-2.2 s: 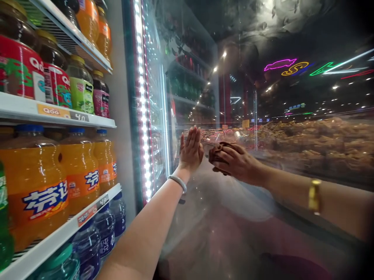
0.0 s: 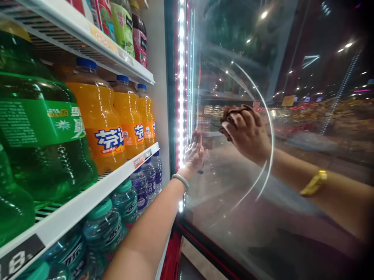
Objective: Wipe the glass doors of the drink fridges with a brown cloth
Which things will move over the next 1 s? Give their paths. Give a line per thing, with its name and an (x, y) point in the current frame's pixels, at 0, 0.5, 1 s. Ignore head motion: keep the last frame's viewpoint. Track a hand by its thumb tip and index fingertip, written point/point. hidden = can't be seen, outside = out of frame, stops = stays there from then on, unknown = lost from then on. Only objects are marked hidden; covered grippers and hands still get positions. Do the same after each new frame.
brown cloth: (237, 118) (247, 132) (284, 149)
left hand: (201, 149)/(200, 134) (213, 148)/(211, 133) (232, 152)/(231, 136)
right hand: (224, 137)/(220, 128) (238, 148)/(236, 140) (267, 163)/(266, 153)

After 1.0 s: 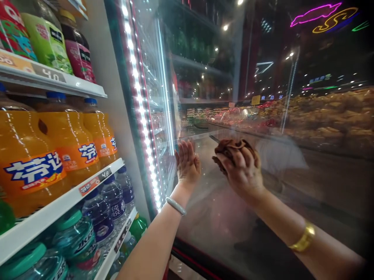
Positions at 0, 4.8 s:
brown cloth: (234, 152) (275, 206)
left hand: (197, 158)/(192, 144) (230, 211)/(231, 201)
right hand: (223, 166)/(220, 157) (259, 218)/(257, 210)

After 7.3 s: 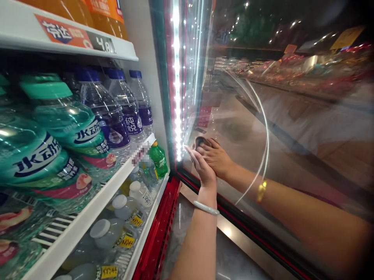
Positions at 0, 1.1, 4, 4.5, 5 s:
brown cloth: (202, 145) outside hidden hidden hidden

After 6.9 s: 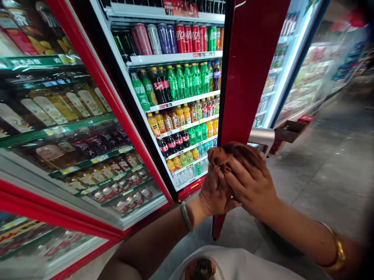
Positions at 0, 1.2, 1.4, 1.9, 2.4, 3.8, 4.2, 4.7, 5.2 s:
brown cloth: (234, 157) (170, 135) (152, 121) (139, 101) (143, 81) (155, 55) (149, 26) (147, 16) (160, 18)
red-framed glass Coca-Cola fridge door: (248, 101) (190, 98) (185, 99) (187, 93) (186, 72) stops
left hand: (242, 205)/(226, 172) (177, 158)/(170, 142) (161, 141)/(153, 127) (149, 116)/(140, 106) (159, 97)/(146, 86) (162, 66)/(161, 54) (155, 32)/(153, 27) (151, 24)/(149, 18) (163, 23)/(161, 17)
right hand: (228, 181)/(218, 176) (169, 153)/(166, 140) (154, 134)/(149, 123) (141, 113)/(135, 104) (151, 93)/(145, 83) (162, 58)/(159, 42) (162, 31)/(155, 17) (164, 29)/(158, 15) (173, 32)/(166, 19)

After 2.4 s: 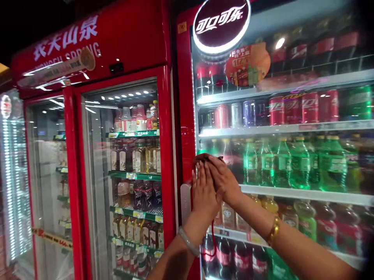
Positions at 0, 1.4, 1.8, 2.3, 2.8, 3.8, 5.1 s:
brown cloth: (205, 161) (234, 132) (234, 103) (234, 95) (253, 93) (295, 87) (331, 72)
left hand: (223, 188)/(207, 169) (242, 145)/(243, 131) (241, 107)/(240, 103) (238, 101)/(236, 96) (256, 97)/(255, 92) (300, 96)/(299, 91) (334, 84)/(336, 78)
right hand: (210, 179)/(206, 165) (243, 134)/(244, 118) (252, 105)/(246, 93) (257, 103)/(251, 91) (272, 103)/(263, 92) (302, 94)/(295, 81) (348, 82)/(345, 66)

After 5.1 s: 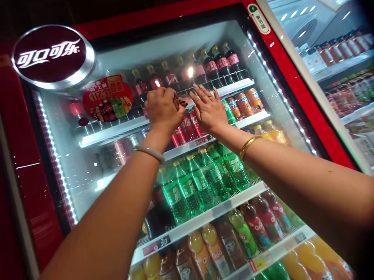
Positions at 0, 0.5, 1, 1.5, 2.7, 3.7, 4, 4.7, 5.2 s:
brown cloth: (175, 102) (184, 98) (205, 90) (222, 96) (235, 121) (248, 137) (252, 142) (275, 178) (281, 186)
left hand: (184, 111)/(183, 106) (192, 101)/(186, 96) (223, 100)/(217, 100) (227, 104)/(227, 98) (240, 127)/(239, 121) (263, 160)/(263, 155) (255, 143)/(254, 137) (281, 193)/(286, 185) (287, 193)/(287, 190)
right hand: (194, 108)/(188, 95) (207, 108)/(197, 96) (221, 102)/(211, 92) (223, 101)/(215, 89) (227, 94)/(221, 85) (246, 127)/(236, 114) (252, 136)/(243, 122) (259, 147)/(249, 132) (259, 147)/(249, 133)

